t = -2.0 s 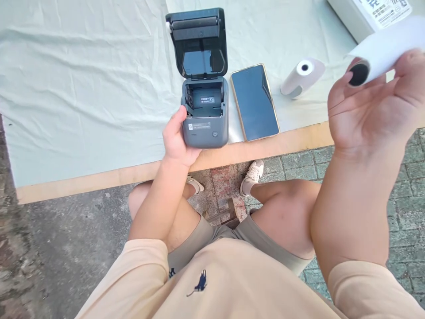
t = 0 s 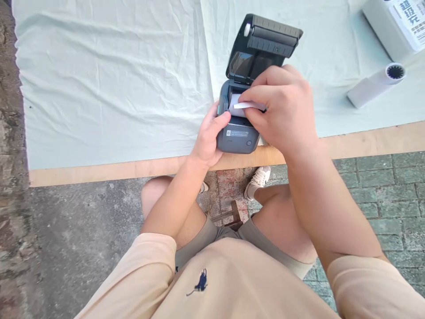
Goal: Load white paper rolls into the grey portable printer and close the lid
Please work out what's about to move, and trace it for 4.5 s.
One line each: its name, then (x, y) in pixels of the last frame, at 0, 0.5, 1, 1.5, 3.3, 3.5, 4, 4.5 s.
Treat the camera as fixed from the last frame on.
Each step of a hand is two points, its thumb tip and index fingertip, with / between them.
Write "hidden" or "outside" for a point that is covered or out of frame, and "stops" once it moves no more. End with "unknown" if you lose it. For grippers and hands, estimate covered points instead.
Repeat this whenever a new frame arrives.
white paper roll with wide black core: (376, 86) (376, 86) (376, 86) (376, 86) (376, 86) (390, 78) (411, 66) hidden
white paper roll with narrow core: (242, 105) (232, 110) (244, 120) (235, 135) (336, 81) (344, 87) stops
left hand: (228, 106)/(235, 102) (221, 105)/(230, 107) (233, 129)/(235, 108) (211, 106)/(228, 107) (215, 104)/(229, 100) (218, 103)/(231, 100) (220, 103)/(231, 99) (222, 105)/(231, 103)
right hand: (246, 105)/(242, 112) (226, 121)/(230, 131) (279, 58)/(271, 36) (236, 119)/(242, 84) (316, 93)/(331, 64) (362, 82)/(378, 67) (384, 75)/outside unknown

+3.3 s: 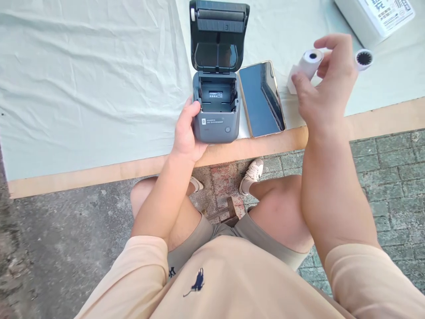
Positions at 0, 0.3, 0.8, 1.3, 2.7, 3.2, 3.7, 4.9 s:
white paper roll with wide black core: (360, 64) (367, 59) (377, 52) hidden (220, 126) (218, 129) (217, 100) (383, 60)
left hand: (195, 99)/(208, 95) (197, 98)/(211, 94) (199, 98)/(210, 94) (200, 100)/(210, 97) (211, 121)/(210, 101) (194, 103)/(207, 103) (185, 94)/(204, 104) (194, 96)/(211, 101)
right hand: (295, 84)/(305, 54) (334, 69)/(346, 54) (357, 62)/(395, 29) unknown

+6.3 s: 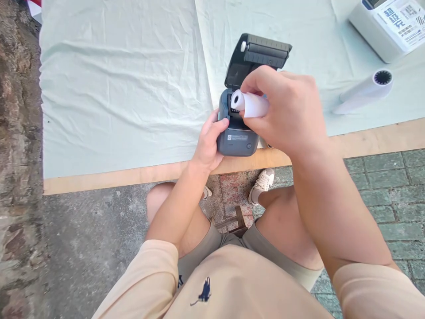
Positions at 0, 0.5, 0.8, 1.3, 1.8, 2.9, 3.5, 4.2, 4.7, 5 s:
white paper roll with narrow core: (249, 104) (239, 112) (232, 115) (242, 137) (235, 137) (229, 134) (243, 123) (326, 86) (313, 88) (313, 88)
left hand: (228, 114)/(232, 111) (220, 111)/(230, 112) (225, 114)/(229, 115) (238, 139)/(231, 109) (214, 113)/(227, 113) (209, 111)/(222, 116) (226, 115)/(234, 114) (212, 112)/(228, 113) (214, 113)/(230, 111) (214, 111)/(231, 112)
right hand: (249, 109)/(242, 101) (243, 111)/(238, 116) (230, 124)/(235, 132) (276, 68)/(279, 47) (238, 122)/(236, 93) (249, 129)/(243, 98) (248, 122)/(235, 113) (311, 100)/(323, 72) (371, 79)/(366, 64) (349, 97)/(386, 74)

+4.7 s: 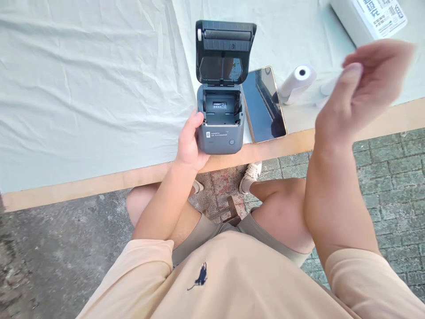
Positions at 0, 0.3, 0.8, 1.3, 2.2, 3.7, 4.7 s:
white paper roll with wide black core: (329, 87) (346, 79) (353, 59) (226, 107) (226, 119) (228, 117) (348, 65)
left hand: (198, 109)/(215, 107) (197, 108)/(216, 108) (202, 107)/(217, 107) (205, 111)/(213, 107) (221, 127)/(219, 109) (215, 119)/(216, 107) (212, 110)/(215, 102)
right hand: (347, 74)/(344, 58) (327, 90)/(359, 67) (358, 72)/(372, 32) (228, 115)/(233, 106) unknown

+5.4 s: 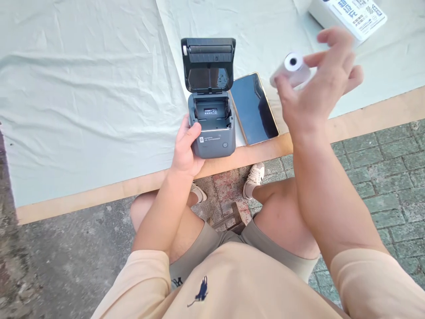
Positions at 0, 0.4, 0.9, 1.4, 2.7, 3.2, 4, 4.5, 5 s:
white paper roll with wide black core: (324, 74) (317, 83) (317, 83) (317, 83) (317, 83) (317, 83) (317, 83) (334, 82) (325, 82)
white paper roll with narrow core: (289, 71) (275, 61) (215, 117) (215, 123) (219, 121) (226, 111) (282, 76) stops
left hand: (197, 118)/(203, 112) (199, 119)/(202, 111) (199, 119)/(201, 111) (209, 133)/(203, 114) (183, 111)/(204, 118) (203, 123)/(210, 117) (195, 118)/(207, 117) stops
right hand: (281, 85)/(308, 45) (273, 69)/(279, 19) (217, 114)/(209, 120) (225, 101)/(236, 110) (232, 91)/(246, 103) (234, 119)/(219, 99) (275, 83)/(280, 59) (330, 81)/(346, 72) (307, 91)/(321, 69)

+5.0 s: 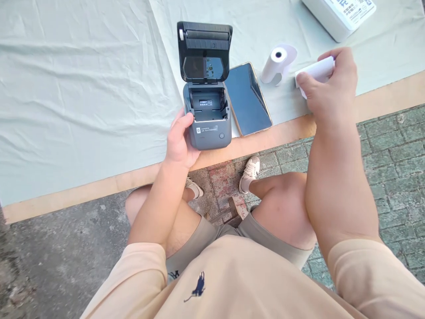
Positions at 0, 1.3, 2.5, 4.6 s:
white paper roll with wide black core: (315, 72) (205, 105) (203, 135) hidden
right hand: (298, 82)/(312, 60) (214, 111)/(206, 108) (205, 114)/(200, 83) unknown

